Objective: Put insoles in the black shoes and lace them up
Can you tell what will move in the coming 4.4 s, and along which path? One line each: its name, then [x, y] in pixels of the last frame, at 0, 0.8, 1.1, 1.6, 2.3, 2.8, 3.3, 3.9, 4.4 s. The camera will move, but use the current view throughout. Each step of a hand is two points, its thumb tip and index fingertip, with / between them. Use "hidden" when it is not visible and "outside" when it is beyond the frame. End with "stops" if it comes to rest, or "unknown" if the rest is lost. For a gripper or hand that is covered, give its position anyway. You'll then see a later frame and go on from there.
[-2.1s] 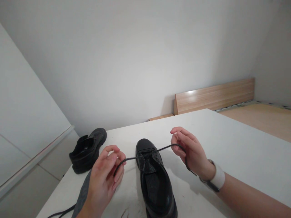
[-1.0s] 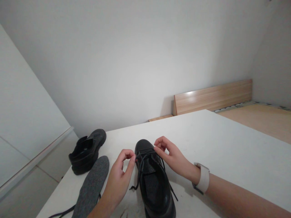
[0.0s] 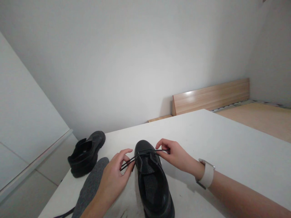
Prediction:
black leather shoe: [153, 180] [153, 180] [153, 180] [153, 180] [153, 180] [153, 180] [153, 180] [153, 180] [148, 195]
black shoelace: [145, 153] [145, 153] [145, 153] [143, 151] [143, 151] [144, 151] [140, 145] [111, 190] [112, 183]
left hand: [133, 161]/[133, 154] [110, 154]/[110, 155] [117, 172]/[124, 180] [133, 154]/[136, 152] [130, 154]/[133, 154] [127, 160]/[124, 163] [84, 152]/[83, 156] [89, 150]/[94, 154] [97, 169]/[104, 166]
right hand: [157, 151]/[157, 151] [170, 130]/[171, 133] [168, 146]/[164, 145] [152, 148]/[148, 148] [154, 146]/[151, 149] [159, 148]/[160, 148] [189, 116]/[188, 118] [93, 161]/[93, 162] [149, 181]/[143, 159]

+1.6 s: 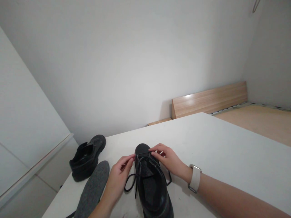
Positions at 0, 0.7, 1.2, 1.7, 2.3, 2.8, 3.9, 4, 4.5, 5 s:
black leather shoe: [152, 182] [152, 182] [152, 182] [152, 182] [152, 182] [148, 197] outside outside outside outside
black shoelace: [144, 155] [144, 155] [145, 155] [140, 150] [114, 193] [113, 187] [102, 183] stops
gray felt insole: [151, 191] [151, 191] [151, 191] [151, 191] [151, 191] [151, 191] hidden hidden hidden [145, 214]
left hand: [134, 158]/[137, 156] [131, 158]/[134, 158] [128, 164]/[125, 167] [89, 156]/[88, 160] [93, 155]/[98, 158] [99, 173]/[106, 170] [143, 181]/[146, 164] [142, 183]/[146, 165] [137, 184]/[141, 167] [135, 182]/[138, 167]
right hand: [152, 152]/[149, 152] [154, 150]/[151, 153] [159, 152]/[160, 152] [186, 122]/[186, 124] [98, 165]/[98, 166] [149, 184]/[143, 163] [147, 182]/[147, 180] [141, 190]/[142, 182] unknown

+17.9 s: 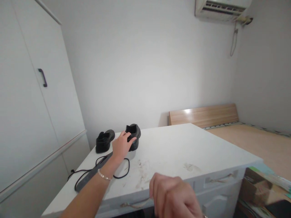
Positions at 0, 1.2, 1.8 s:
black leather shoe: [132, 137] [148, 162] [148, 162]
gray felt insole: [98, 167] [107, 161] [141, 151]
left hand: [134, 138]/[131, 137] [105, 166]/[103, 164] [150, 176]/[147, 161]

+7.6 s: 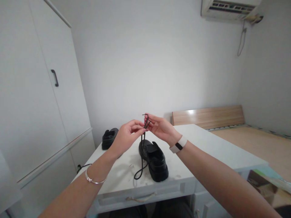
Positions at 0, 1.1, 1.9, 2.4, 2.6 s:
black shoelace: [143, 148] [143, 152] [153, 136] [151, 143] [148, 142]
left hand: [146, 129]/[144, 127] [131, 118]/[130, 118] [99, 131]/[99, 131] [115, 128]/[115, 129] [132, 132]/[131, 134]
right hand: [148, 116]/[148, 115] [157, 109]/[158, 112] unknown

